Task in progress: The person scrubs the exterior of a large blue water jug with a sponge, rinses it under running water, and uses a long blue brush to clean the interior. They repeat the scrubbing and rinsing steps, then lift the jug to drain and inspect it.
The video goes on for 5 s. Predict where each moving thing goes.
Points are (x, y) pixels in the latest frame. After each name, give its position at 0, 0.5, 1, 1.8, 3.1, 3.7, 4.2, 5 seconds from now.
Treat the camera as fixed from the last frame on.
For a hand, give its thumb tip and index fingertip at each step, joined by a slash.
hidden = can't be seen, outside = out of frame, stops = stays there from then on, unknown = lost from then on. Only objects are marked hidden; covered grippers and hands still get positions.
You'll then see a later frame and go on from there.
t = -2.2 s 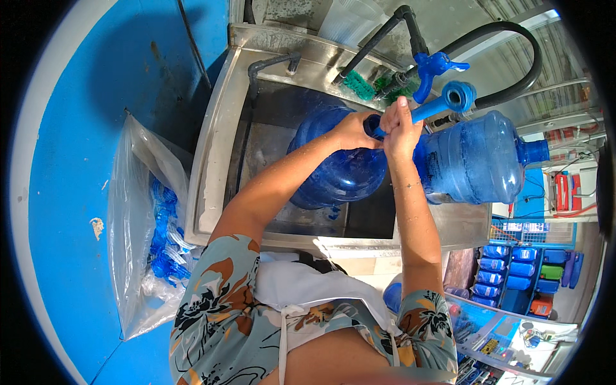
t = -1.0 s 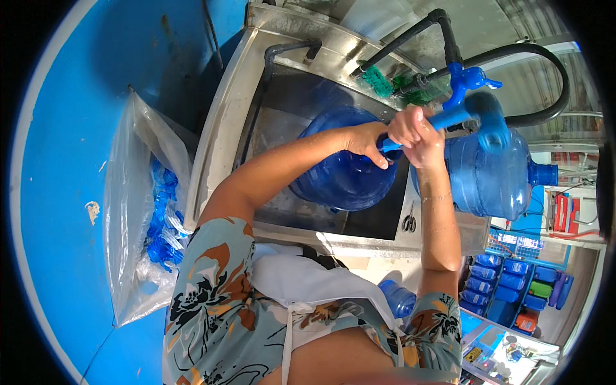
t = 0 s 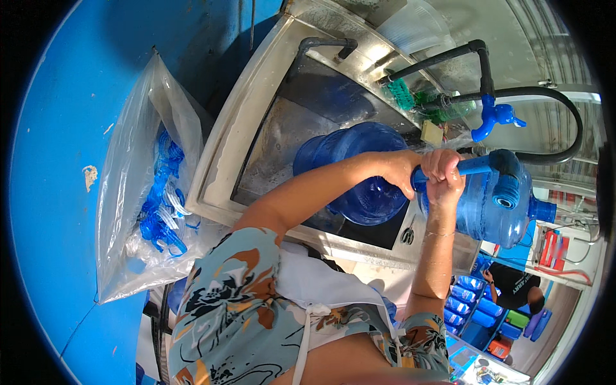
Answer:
large blue water jug: (356, 171) (354, 167) (355, 167) (355, 169) (367, 169) stops
long blue pipe-handled brush: (445, 171) (443, 158) (444, 165) (451, 166) (444, 147) (448, 146) (451, 149) (444, 151)
left hand: (410, 200)/(423, 175) (416, 188)/(424, 165) (416, 197)/(426, 173) (418, 196)/(430, 165) (399, 185)/(417, 156) (400, 178)/(414, 153) (399, 179)/(415, 159) (396, 180)/(415, 154)
right hand: (458, 157)/(446, 175) (469, 138)/(454, 158) (470, 149)/(453, 167) (474, 147)/(461, 165) (426, 119)/(424, 137) (439, 119)/(428, 139) (449, 119)/(435, 138) (439, 129)/(433, 143)

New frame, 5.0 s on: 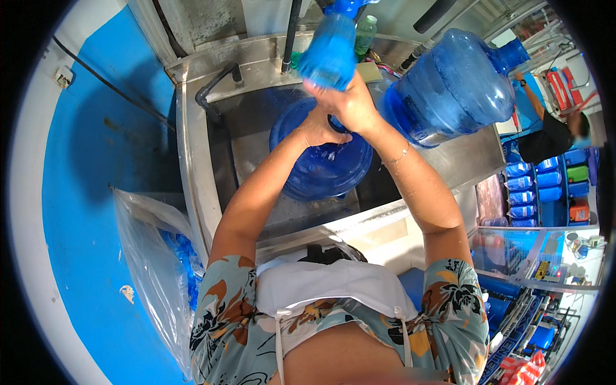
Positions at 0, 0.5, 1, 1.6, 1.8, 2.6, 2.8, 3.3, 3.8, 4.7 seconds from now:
long blue pipe-handled brush: (334, 91) (352, 87) (350, 81) (346, 75) (347, 69) (336, 79) (335, 80) (321, 99) (329, 80) (336, 79)
left hand: (347, 140)/(348, 105) (352, 149)/(358, 118) (349, 143)/(352, 113) (343, 135)/(345, 110) (344, 129)/(344, 110) (340, 133)/(340, 114) (339, 134)/(339, 114) (327, 139)/(331, 115) (332, 141)/(337, 115) (338, 143)/(344, 116)
right hand: (308, 80)/(321, 93) (321, 75)/(333, 97) (320, 68)/(333, 91) (325, 61)/(332, 79) (323, 61)/(330, 75) (313, 73)/(323, 92) (313, 69)/(322, 92) (302, 108)/(308, 108) (303, 68)/(322, 90) (314, 72)/(327, 94)

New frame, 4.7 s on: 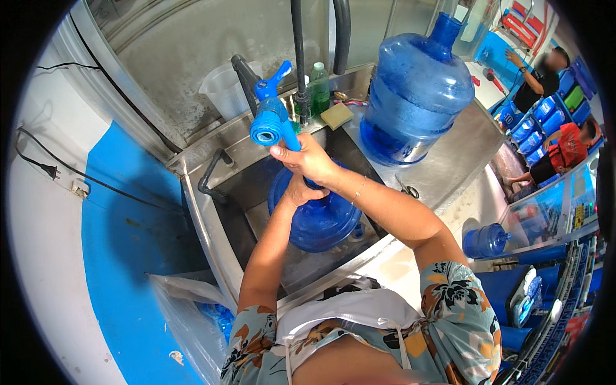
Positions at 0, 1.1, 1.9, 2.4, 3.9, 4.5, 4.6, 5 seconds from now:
large blue water jug: (315, 209) (310, 212) (296, 213) (308, 212) (303, 214) stops
long blue pipe-handled brush: (293, 147) (329, 153) (323, 151) (333, 155) (328, 162) (357, 141) (356, 138) (341, 148)
left hand: (325, 194)/(325, 167) (359, 187)/(339, 164) (351, 176)/(316, 161) (358, 182)/(353, 160) (348, 170)/(330, 159) (347, 167)/(336, 160) (348, 166)/(340, 161) (349, 186)/(350, 163)
right hand: (272, 150)/(291, 162) (313, 142)/(329, 157) (317, 124)/(332, 143) (330, 123)/(341, 145) (316, 143)/(332, 158) (424, 13)/(420, 53) outside/(418, 31) (338, 130)/(348, 155)

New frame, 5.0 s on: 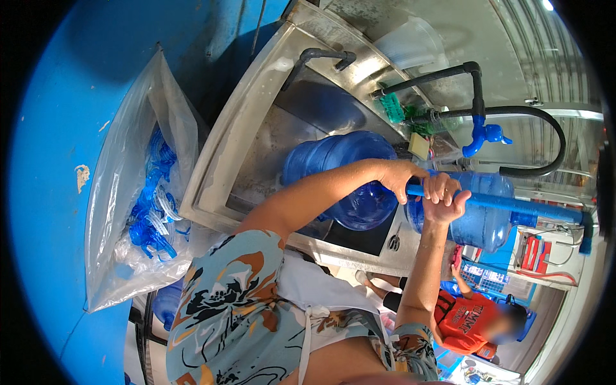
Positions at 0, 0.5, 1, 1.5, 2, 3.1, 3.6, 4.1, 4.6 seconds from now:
long blue pipe-handled brush: (452, 196) (456, 185) (457, 177) (457, 184) (456, 186) (457, 179) (458, 184) stops
left hand: (402, 205)/(419, 195) (416, 188)/(423, 164) (414, 203)/(418, 167) (409, 203)/(420, 186) (419, 186)/(424, 157) (412, 202)/(419, 183) (417, 188)/(423, 157) (413, 201)/(418, 165) (414, 200)/(424, 182)
right hand: (470, 192)/(445, 202) (472, 174)/(454, 185) (474, 168)/(455, 181) (468, 177)/(448, 191) (472, 173)/(453, 180) (473, 174)/(448, 185) (475, 174)/(454, 182) (513, 183)/(491, 189) (476, 173)/(455, 185)

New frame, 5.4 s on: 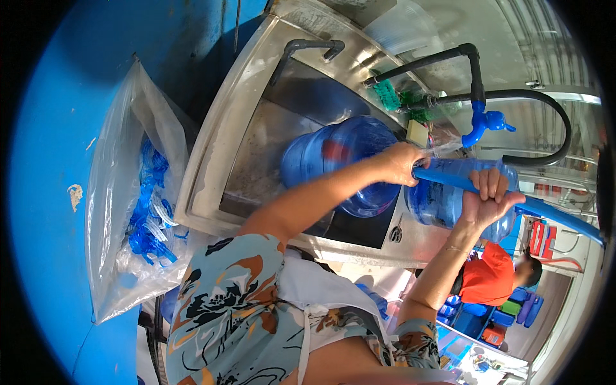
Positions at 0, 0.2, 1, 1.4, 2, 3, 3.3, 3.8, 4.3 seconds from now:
long blue pipe-handled brush: (472, 187) (472, 177) (465, 178) (469, 182) (468, 183) (468, 168) (467, 168) (466, 177) (475, 173)
left hand: (411, 184)/(423, 171) (413, 200)/(429, 182) (417, 195)/(424, 176) (419, 178)/(426, 150) (406, 192)/(424, 171) (411, 188)/(412, 156) (410, 183)/(420, 163) (412, 182)/(415, 140) (410, 193)/(417, 166)
right hand: (528, 196)/(502, 198) (509, 175)/(481, 183) (495, 171)/(471, 180) (515, 182)/(492, 187) (469, 175)/(444, 185) (475, 153)/(456, 167) (470, 153)/(450, 167) (477, 161)/(459, 167) (467, 165)/(446, 176)

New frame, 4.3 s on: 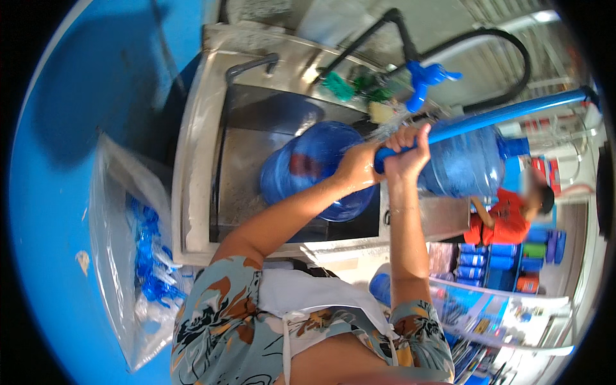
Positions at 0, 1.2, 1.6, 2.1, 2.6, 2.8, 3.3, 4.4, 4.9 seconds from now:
large blue water jug: (321, 171) (370, 225) (405, 271) (398, 279) (387, 277) (390, 279) (388, 277) (390, 280) (388, 272)
long blue pipe-handled brush: (441, 134) (440, 277) (436, 312) (425, 321) (421, 324) (416, 312) (415, 312) (418, 309) (427, 326)
left hand: (384, 174)/(383, 146) (405, 266)/(418, 257) (424, 300)/(434, 299) (408, 313)/(424, 307) (407, 304)/(415, 305) (406, 312)/(421, 309) (407, 311)/(417, 310) (406, 302)/(417, 303) (402, 307)/(410, 303)
right hand: (430, 128)/(412, 147) (504, 340)/(495, 335) (476, 339)/(468, 338) (467, 359)/(460, 361) (470, 365)/(461, 368) (456, 338)/(445, 343) (457, 341)/(446, 345) (476, 355)/(468, 357) (468, 377)/(464, 371)

